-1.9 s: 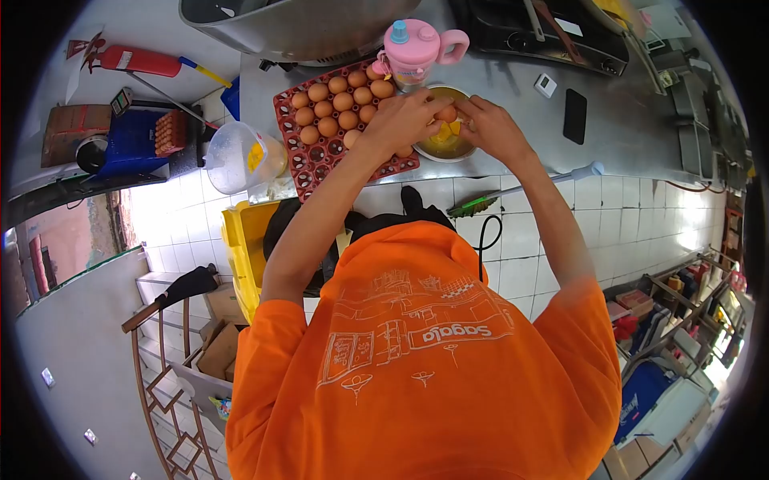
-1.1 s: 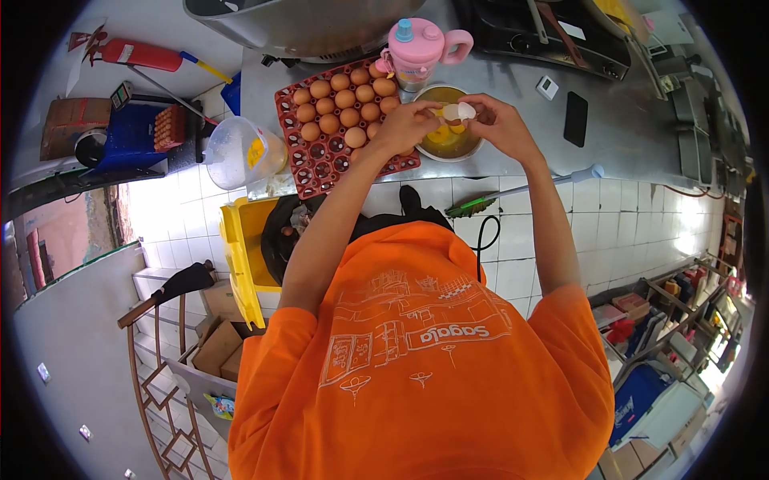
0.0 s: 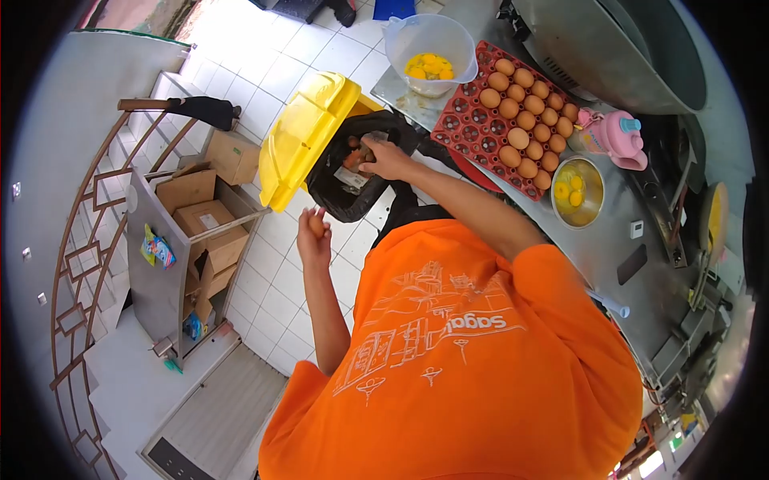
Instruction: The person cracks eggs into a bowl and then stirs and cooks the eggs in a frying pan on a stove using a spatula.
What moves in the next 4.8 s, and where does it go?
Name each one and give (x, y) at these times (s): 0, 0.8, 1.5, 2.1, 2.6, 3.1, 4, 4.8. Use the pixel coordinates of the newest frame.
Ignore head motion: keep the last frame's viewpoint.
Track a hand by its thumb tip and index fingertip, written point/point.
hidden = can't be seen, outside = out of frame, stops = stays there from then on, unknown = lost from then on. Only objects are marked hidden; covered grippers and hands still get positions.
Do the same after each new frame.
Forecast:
brown egg: (316, 224) (323, 175) (484, 129) (600, 189) (598, 190) (595, 187) (589, 192) (489, 176)
brown egg: (509, 156) (509, 156) (520, 156) (614, 208) (604, 201) (601, 195) stops
left hand: (304, 209)/(313, 210) (315, 158)/(325, 160) (486, 114)/(496, 123) (607, 178)/(610, 190) (613, 178)/(610, 186) (605, 207)/(607, 188) (595, 203)/(605, 184) (601, 200)/(598, 191)
right hand: (361, 168)/(363, 141) (372, 128)/(378, 134) (527, 162)/(533, 147) (612, 214)/(631, 212) (621, 210)/(616, 199) (605, 213)/(610, 198) (599, 209)/(612, 194) (594, 211)/(608, 196)

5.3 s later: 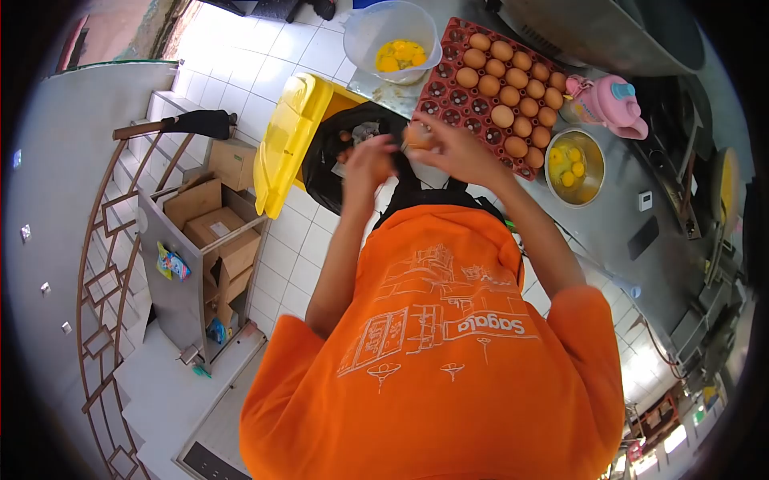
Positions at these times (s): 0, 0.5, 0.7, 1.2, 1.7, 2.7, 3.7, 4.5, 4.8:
brown egg: (382, 167) (320, 199) (353, 162) (534, 138) (586, 174) (597, 176) (603, 172) (519, 142) (351, 165)
brown egg: (467, 77) (467, 77) (467, 77) (558, 156) (605, 197) (594, 189) hidden (534, 163) (462, 145)
left hand: (378, 143)/(386, 138) (307, 195)/(318, 188) (341, 153)/(356, 150) (533, 120)/(544, 132) (593, 162)/(595, 174) (592, 186)/(600, 167) (587, 177)/(609, 170) (510, 143)/(511, 131) (342, 158)/(349, 156)
right hand: (419, 154)/(418, 118) (465, 92)/(470, 71) (466, 88)/(468, 65) (563, 161)/(560, 151) (605, 202)/(629, 200) (595, 189)/(598, 175) (607, 201)/(620, 182) (514, 162)/(526, 132) (443, 152)/(448, 133)

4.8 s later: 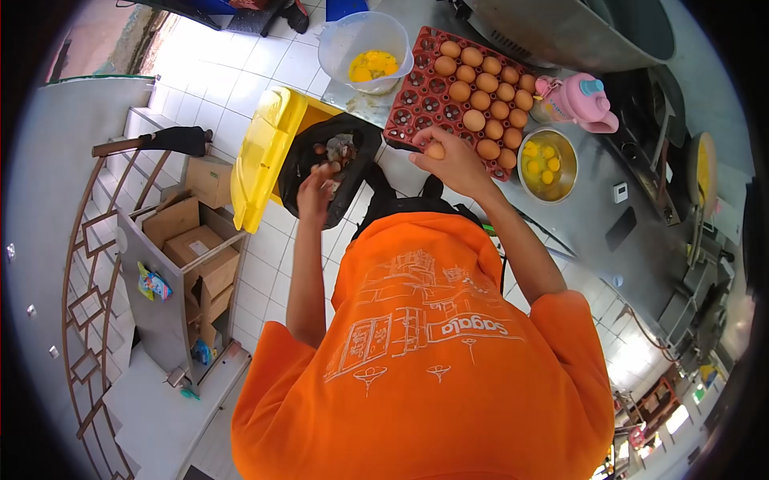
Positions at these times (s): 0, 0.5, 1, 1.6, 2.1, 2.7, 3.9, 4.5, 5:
brown egg: (435, 150) (518, 164) (558, 201) (602, 196) (583, 183) (578, 174) (578, 168) (552, 156) (309, 168)
brown egg: (459, 91) (458, 92) (493, 120) (562, 164) (556, 162) (550, 161) hidden hidden (310, 195)
left hand: (318, 170)/(325, 168) (457, 109)/(467, 87) (511, 110)/(507, 125) (577, 158)/(571, 178) (580, 186)/(576, 176) (573, 187)/(580, 163) (564, 172)/(586, 161) (553, 159)/(547, 144) (304, 175)/(311, 177)
right hand: (417, 157)/(421, 139) (521, 153)/(520, 145) (551, 204)/(562, 192) (593, 195)/(615, 189) (594, 180)/(583, 180) (574, 189)/(580, 169) (583, 195)/(592, 173) (548, 171)/(556, 151) (407, 147)/(409, 130)

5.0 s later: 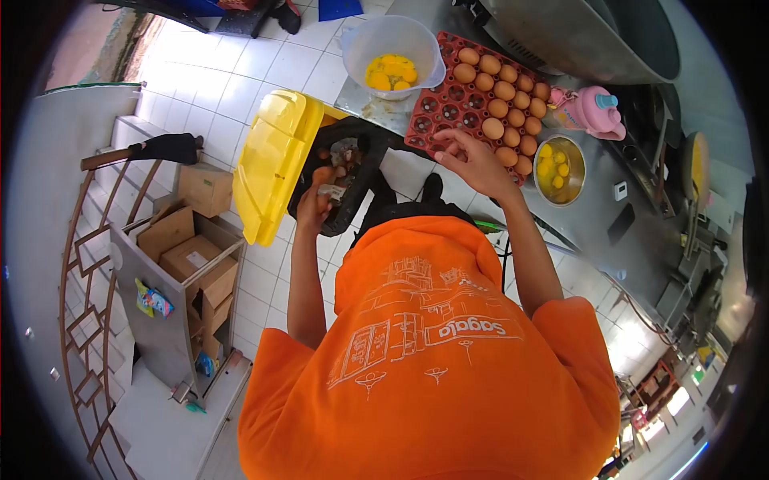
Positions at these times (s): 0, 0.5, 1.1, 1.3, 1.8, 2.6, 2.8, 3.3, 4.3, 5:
brown egg: (322, 204) (393, 148) (564, 161) (580, 171) (585, 175) (577, 181) (576, 183) (567, 179) (563, 183) (351, 231)
pale brown egg: (493, 128) (493, 127) (605, 188) (598, 186) (601, 189) (590, 183) (589, 180) (584, 176) (597, 186) (377, 186)
left hand: (318, 184)/(324, 185) (391, 131)/(402, 139) (568, 150)/(573, 161) (587, 161)/(590, 172) (598, 162)/(596, 172) (587, 194)/(593, 171) (585, 191)/(594, 169) (573, 183)/(583, 164) (585, 183)/(580, 171) (341, 221)/(349, 214)
right hand: (440, 159)/(439, 141) (490, 140)/(499, 114) (595, 190)/(619, 189) (593, 194)/(617, 185) (607, 196)/(607, 187) (587, 196)/(587, 175) (585, 190)/(587, 170) (579, 184)/(585, 166) (586, 201)/(595, 175) (410, 202)/(405, 166)

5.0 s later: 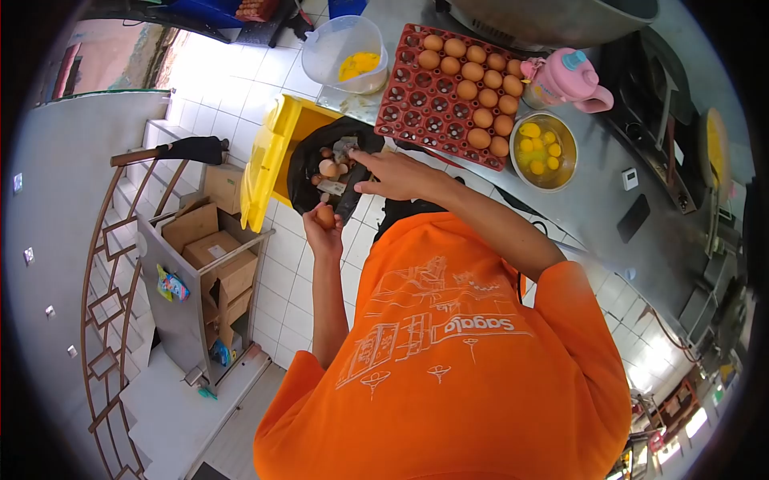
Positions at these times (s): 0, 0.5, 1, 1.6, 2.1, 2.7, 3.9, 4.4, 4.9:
brown egg: (324, 216) (459, 107) hidden hidden hidden hidden hidden hidden hidden
gray slotted spatula: (716, 217) (716, 217) (716, 217) (730, 227) (727, 222) (732, 182) (727, 172) (732, 171) (746, 217)
left hand: (314, 207)/(324, 200) (474, 117)/(473, 104) (485, 161)/(471, 140) (394, 342)/(390, 339) (486, 357)/(488, 349) (725, 239)/(718, 243) (718, 233)/(716, 233) stops
right hand: (360, 182)/(357, 150) (583, 217)/(584, 195) (711, 259)/(720, 266) (734, 250)/(735, 244) (729, 241)/(728, 237) (733, 204)/(733, 202) (722, 195)/(721, 194) (732, 196)/(732, 195) unknown

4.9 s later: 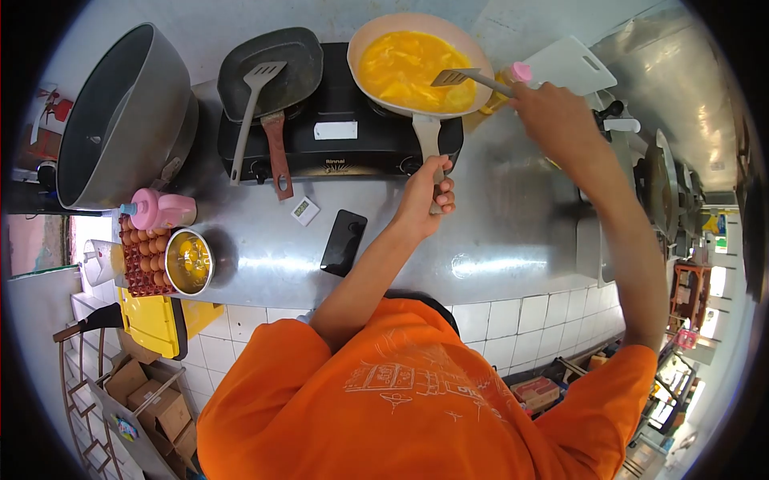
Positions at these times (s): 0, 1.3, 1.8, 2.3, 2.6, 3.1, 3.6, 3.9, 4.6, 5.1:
gray slotted spatula: (477, 78) (454, 33) (433, 62) (465, 98) (442, 93) (441, 56) (475, 108) (458, 75) (445, 87) hidden
left hand: (445, 160)/(447, 169) (443, 160)/(448, 166) (446, 162)/(440, 171) (444, 160)/(450, 168) (436, 156)/(449, 167) (429, 155)/(451, 168) unknown
right hand: (529, 103)/(530, 100) (483, 43)/(489, 42) (450, 90)/(458, 88) (508, 117)/(512, 119) (463, 126)/(467, 122) (462, 87)/(466, 85) (502, 133)/(509, 133) (481, 105)/(482, 103) (470, 113)/(481, 91) (465, 316)/(459, 322)

